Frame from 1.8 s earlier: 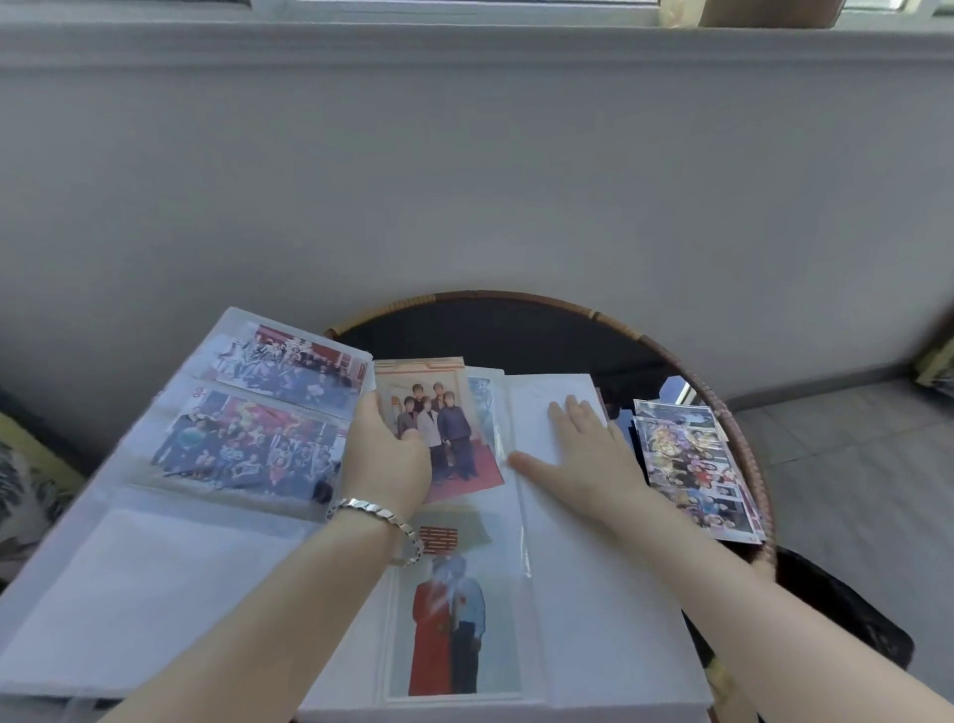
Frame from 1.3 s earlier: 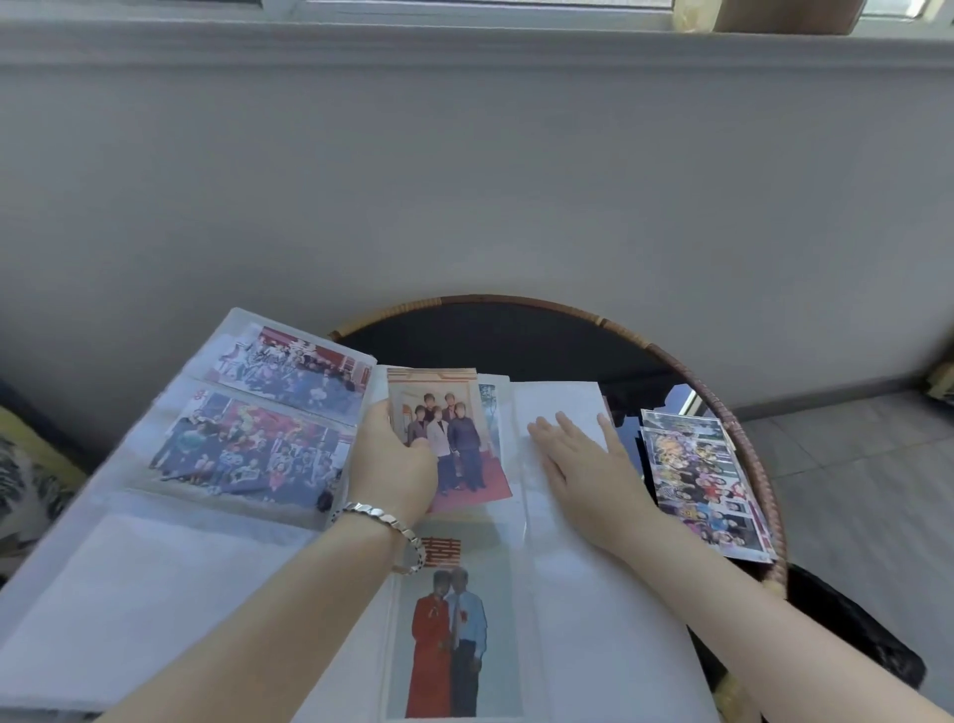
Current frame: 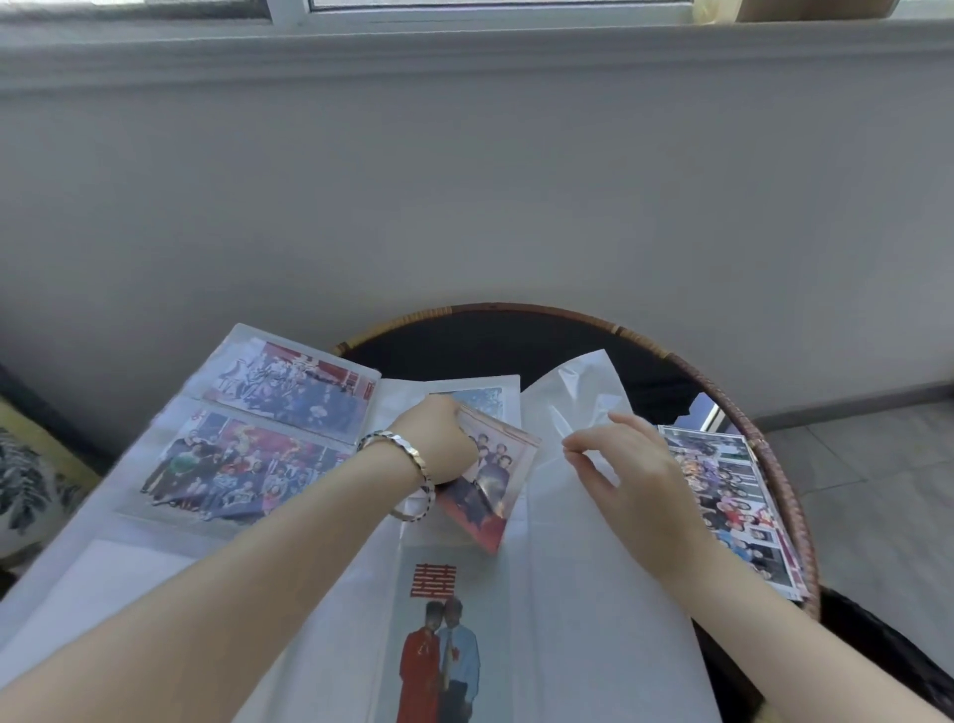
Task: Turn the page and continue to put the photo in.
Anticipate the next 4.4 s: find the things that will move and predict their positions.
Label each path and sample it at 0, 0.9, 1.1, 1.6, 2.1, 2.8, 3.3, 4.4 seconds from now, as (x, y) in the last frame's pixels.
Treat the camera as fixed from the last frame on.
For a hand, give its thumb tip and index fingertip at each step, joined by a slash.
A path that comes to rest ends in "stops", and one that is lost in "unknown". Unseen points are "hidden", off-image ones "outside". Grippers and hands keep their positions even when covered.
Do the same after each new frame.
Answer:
family portrait photo with red carpet: (486, 477) (490, 480) (505, 478) (515, 438) (535, 450) (568, 454) (579, 454) (582, 455)
left hand: (453, 440)/(470, 431) (474, 441)/(486, 421) (481, 449)/(481, 406) (493, 413)/(488, 374) (501, 428)/(511, 427) (521, 450)/(526, 439) (557, 444)/(543, 459) (539, 432)/(538, 403)
right hand: (574, 452)/(570, 445) (578, 462)/(573, 452) (577, 464)/(569, 456) (568, 501)/(555, 469) (571, 507)/(558, 489) (581, 500)/(582, 462) (582, 502)/(584, 467) (579, 510)/(581, 454)

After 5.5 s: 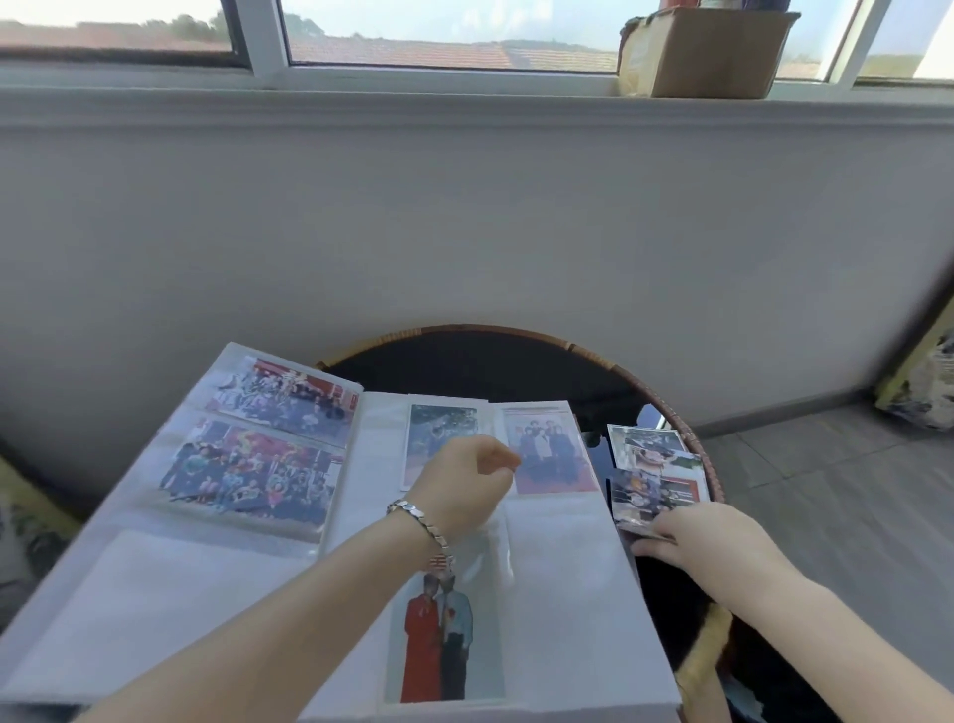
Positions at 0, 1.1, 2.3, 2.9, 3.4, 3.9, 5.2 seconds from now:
group photo of people in colorful clothes: (648, 502) (236, 468) (1, 431) (29, 464) (35, 561) (48, 570) (157, 627)
photo album with plastic sleeve pages: (328, 537) (356, 559) (325, 551) (313, 546) (309, 540) (310, 538) (321, 539)
left hand: (502, 461)/(522, 452) (116, 502)/(109, 493) (81, 601)/(77, 586) (65, 600)/(30, 622) (62, 614)/outside (59, 609)/outside outside
right hand: (625, 525)/(650, 532) (248, 413)/(222, 387) (56, 418)/(49, 391) (67, 438)/(30, 410) (47, 505)/outside (18, 475)/outside (50, 574)/(40, 568)

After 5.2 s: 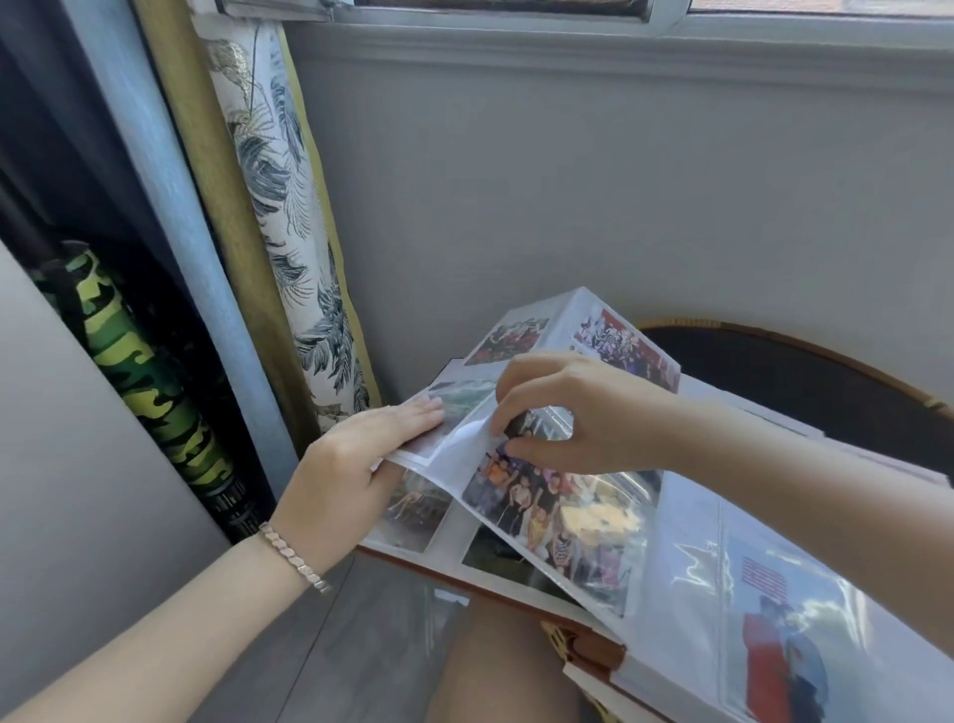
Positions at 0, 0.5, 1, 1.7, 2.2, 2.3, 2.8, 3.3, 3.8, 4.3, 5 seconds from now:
photo album with plastic sleeve pages: (659, 507) (659, 502) (661, 506) (645, 504) (610, 506) (610, 504) (609, 501) (619, 492) stops
left hand: (412, 440)/(437, 391) (381, 404)/(418, 395) (390, 416)/(382, 386) (531, 451)/(542, 421) (790, 521)/(745, 463) (805, 525)/(753, 469) outside outside (926, 488)/(893, 466) (838, 483)/(767, 413) (783, 453)/(770, 410)
right hand: (498, 441)/(481, 431) (498, 462)/(487, 454) (502, 448)/(483, 469) (686, 503)/(659, 492) (857, 608)/(826, 556) (866, 605)/(834, 559) outside outside outside outside outside

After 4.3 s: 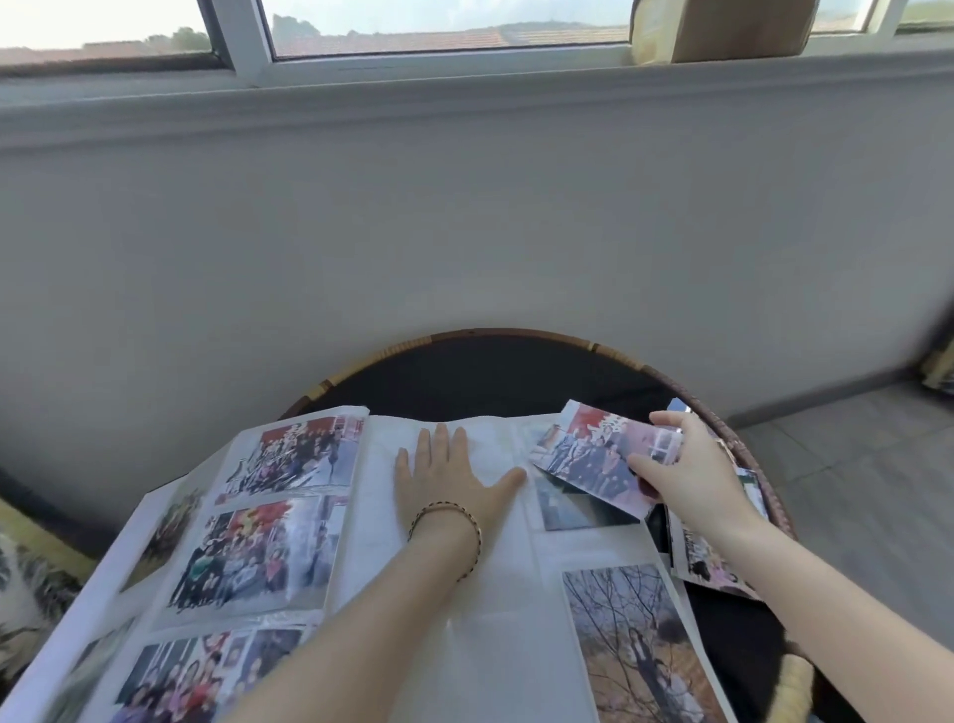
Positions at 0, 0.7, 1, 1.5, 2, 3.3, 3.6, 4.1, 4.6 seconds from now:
group photo with red backdrop: (605, 458) (576, 435) (572, 438) (560, 464) (524, 454) (434, 460) stops
left hand: (517, 462)/(458, 419) (474, 454)/(460, 415) (474, 452)/(458, 414) (477, 451)/(460, 414) (486, 514)/(433, 445) (483, 542)/(430, 470) stops
right hand: (629, 452)/(639, 415) (604, 425)/(600, 393) (595, 426)/(591, 393) (581, 453)/(583, 419) (541, 429)/(553, 411) (494, 448)/(500, 443) (491, 453)/(496, 446) (698, 567)/(685, 480) (714, 574)/(700, 558)

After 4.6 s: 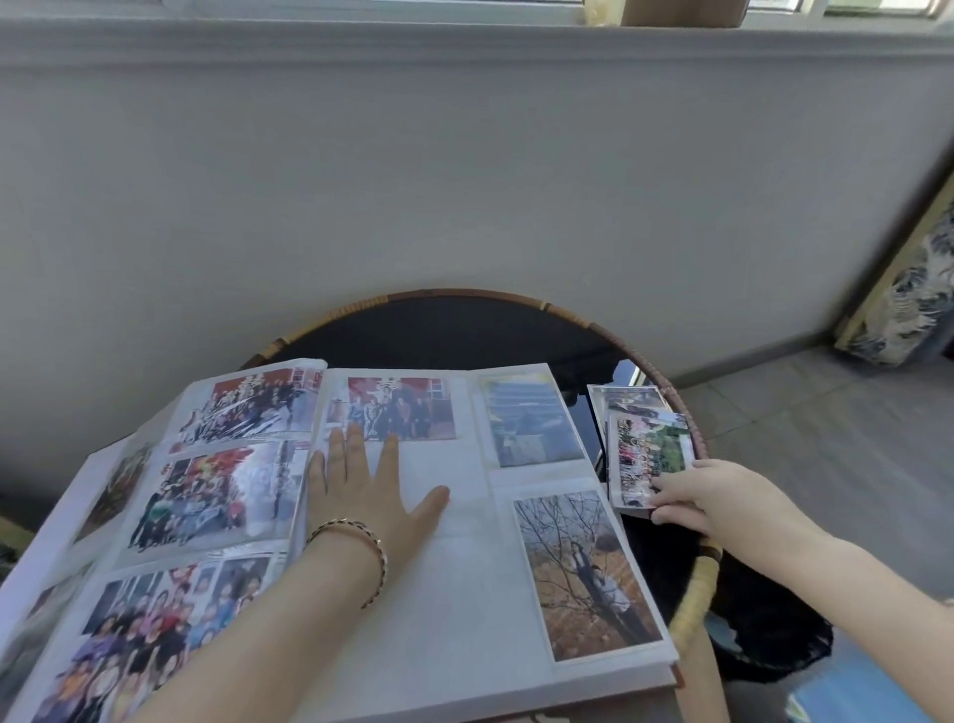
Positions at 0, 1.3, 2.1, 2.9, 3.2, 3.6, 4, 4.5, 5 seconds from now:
group photo with green trees: (651, 462) (555, 462) (495, 485) (436, 491) (421, 493) (398, 495) (392, 493) stops
left hand: (440, 475)/(389, 419) (459, 478)/(441, 428) (457, 481)/(438, 429) (410, 551)/(358, 440) (411, 550)/(359, 439) (411, 549)/(359, 438) (409, 548)/(358, 437) (408, 548)/(355, 440) (407, 546)/(361, 447)
right hand: (644, 496)/(634, 485) (596, 468)/(586, 451) (523, 470)/(545, 400) (505, 450)/(500, 441) (495, 461)/(490, 451) (476, 475)/(469, 463) (452, 454)/(465, 460) (459, 453)/(461, 457) (605, 510)/(617, 434)

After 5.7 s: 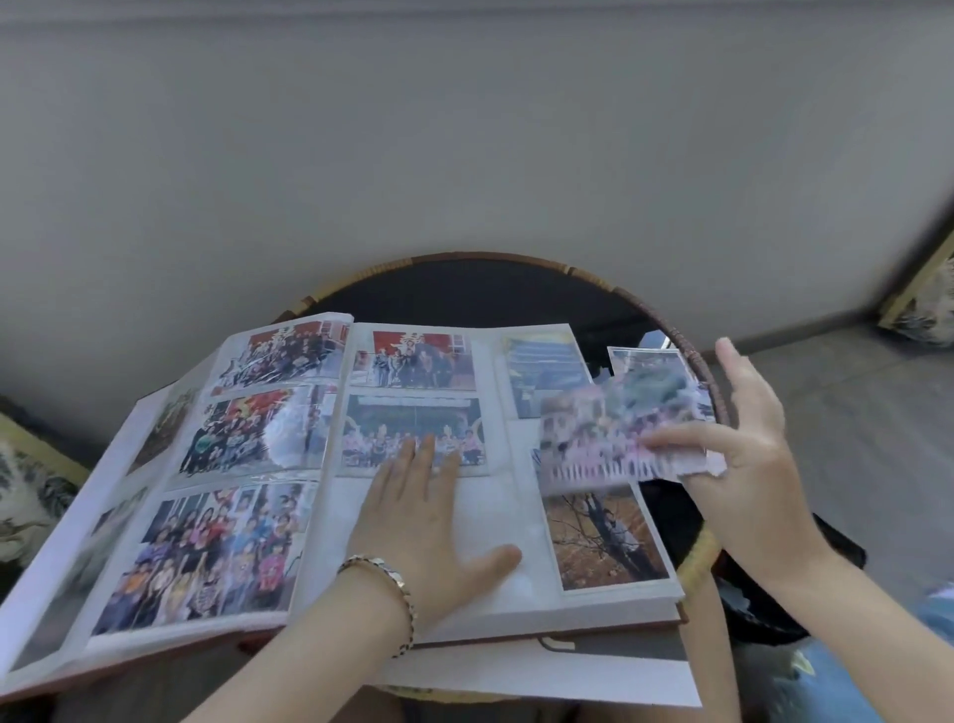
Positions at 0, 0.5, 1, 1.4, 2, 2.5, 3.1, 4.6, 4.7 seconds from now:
photo of children in pink: (623, 428) (605, 474) (588, 507) (587, 501) (581, 534) (590, 552) (491, 547) (400, 552) (402, 554)
left hand: (513, 526)/(453, 425) (487, 514)/(464, 437) (484, 508)/(466, 439) (478, 516)/(466, 439) (487, 505)/(471, 446) (481, 509)/(473, 445) (455, 510)/(436, 440) (391, 632)/(380, 442) (393, 632)/(383, 445)
right hand: (649, 461)/(628, 455) (661, 485)/(630, 458) (640, 526)/(620, 490) (626, 546)/(612, 488) (634, 558)/(611, 541) (643, 578)/(624, 566) (539, 537)/(516, 509) (482, 507)/(493, 514) (485, 508)/(496, 513)

